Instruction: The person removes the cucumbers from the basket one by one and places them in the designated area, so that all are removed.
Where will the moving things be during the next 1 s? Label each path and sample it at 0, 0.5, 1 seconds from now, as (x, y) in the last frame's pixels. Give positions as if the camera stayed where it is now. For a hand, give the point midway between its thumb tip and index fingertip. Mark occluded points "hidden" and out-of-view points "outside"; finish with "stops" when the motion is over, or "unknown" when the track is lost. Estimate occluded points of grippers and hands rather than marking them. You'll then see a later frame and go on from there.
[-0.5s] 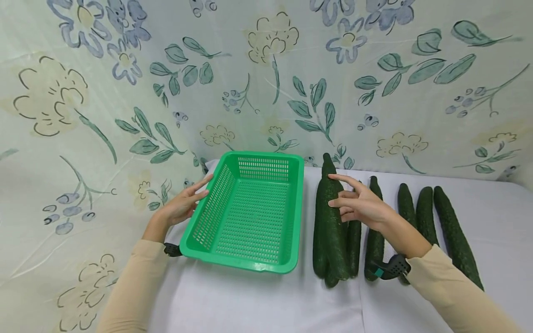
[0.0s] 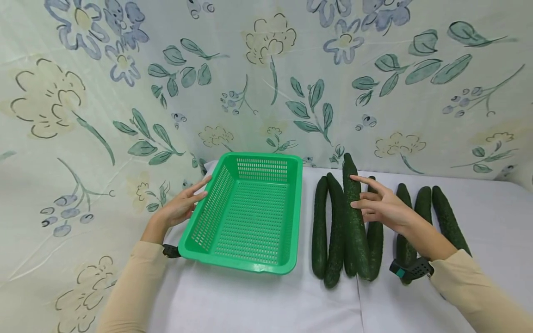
long dark green cucumber: (354, 217) (380, 220) (407, 225)
right hand: (357, 189) (385, 192) (411, 196)

